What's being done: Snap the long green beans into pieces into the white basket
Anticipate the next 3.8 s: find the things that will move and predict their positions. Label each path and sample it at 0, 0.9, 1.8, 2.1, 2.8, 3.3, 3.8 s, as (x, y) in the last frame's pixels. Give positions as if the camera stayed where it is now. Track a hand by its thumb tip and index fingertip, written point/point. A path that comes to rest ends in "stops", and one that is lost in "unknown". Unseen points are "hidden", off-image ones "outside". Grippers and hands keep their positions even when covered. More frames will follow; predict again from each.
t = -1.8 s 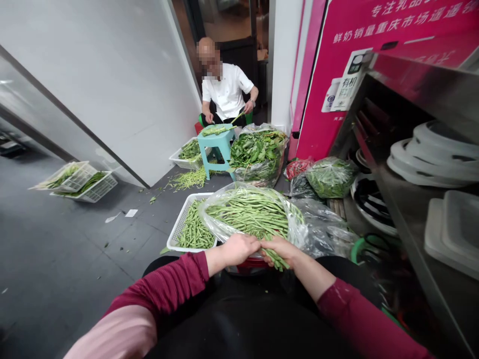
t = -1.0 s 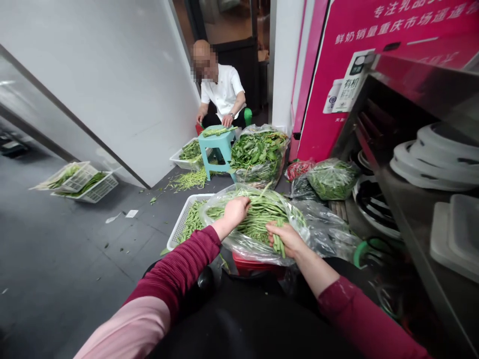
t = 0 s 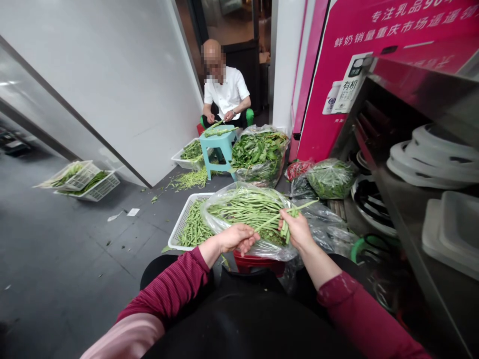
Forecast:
bunch of green bean pieces: (285, 229) (280, 237) (285, 228) (275, 245) (275, 246) (274, 249) (277, 237)
single long green bean: (283, 214) (277, 221) (261, 225) (271, 232) hidden hidden hidden
left hand: (257, 234)/(259, 239) (263, 212)/(261, 212) (261, 216)/(256, 221) (265, 216)/(260, 220) (264, 225)/(262, 230) (253, 228)/(251, 224) (245, 222)/(247, 221)
right hand: (280, 211)/(282, 212) (269, 221)/(274, 227) (278, 212)/(280, 218) (264, 225)/(262, 233) (265, 227)/(263, 234) (264, 230)/(266, 230) (268, 223)/(269, 225)

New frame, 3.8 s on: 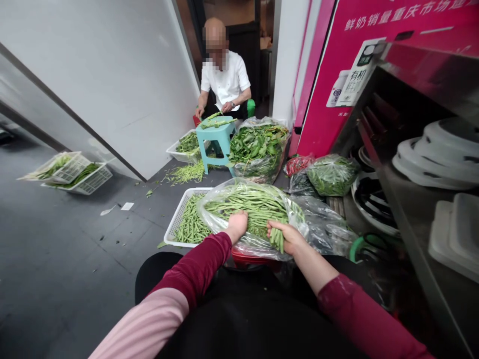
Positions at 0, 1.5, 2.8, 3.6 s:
bunch of green bean pieces: (277, 237) (273, 241) (274, 255) (271, 250)
left hand: (243, 220)/(245, 219) (254, 239)/(254, 247) (260, 220)/(259, 224) (258, 225)/(254, 229)
right hand: (268, 223)/(269, 224) (265, 225)/(266, 229) (262, 237)/(263, 241) (261, 235)/(262, 236)

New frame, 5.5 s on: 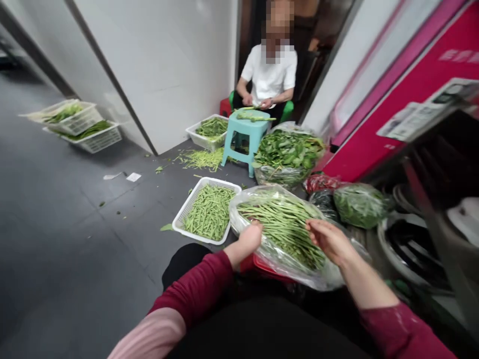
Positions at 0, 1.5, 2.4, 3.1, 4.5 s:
bunch of long green beans: hidden (319, 215) (325, 255) (285, 200) (319, 233)
left hand: (259, 232)/(264, 232) (315, 220)/(304, 218) (341, 241)/(326, 239) (295, 185)/(286, 191) (335, 238)/(325, 239)

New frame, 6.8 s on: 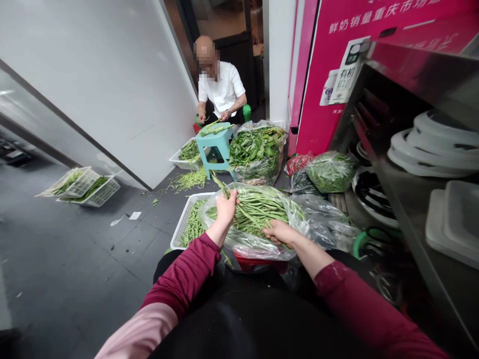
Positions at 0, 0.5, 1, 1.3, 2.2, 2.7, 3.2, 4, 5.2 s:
bunch of long green beans: (231, 200) (240, 209) (250, 210) (252, 218) (250, 214) (261, 219) (237, 202) (238, 206) (277, 229)
left hand: (237, 190)/(239, 196) (243, 194)/(247, 200) (258, 208)/(256, 214) (260, 209)/(258, 215) (260, 212)/(258, 217) (257, 222)/(261, 220) (242, 186)/(242, 198) (245, 190)/(245, 202) (288, 232)/(281, 234)
right hand: (261, 230)/(266, 232) (260, 221)/(258, 226) (265, 217)/(271, 220) (263, 216)/(264, 222) (267, 214)/(270, 219) (262, 218)/(266, 222) (262, 222)/(261, 225) (261, 220)/(265, 226) (267, 214)/(269, 220)

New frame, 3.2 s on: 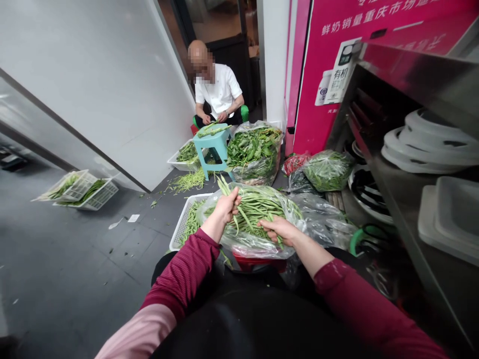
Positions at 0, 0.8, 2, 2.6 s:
bunch of long green beans: (234, 202) (236, 206) (274, 228) (247, 216)
left hand: (239, 187)/(239, 199) (242, 190)/(242, 202) (285, 231)/(278, 233) (254, 211)/(254, 214)

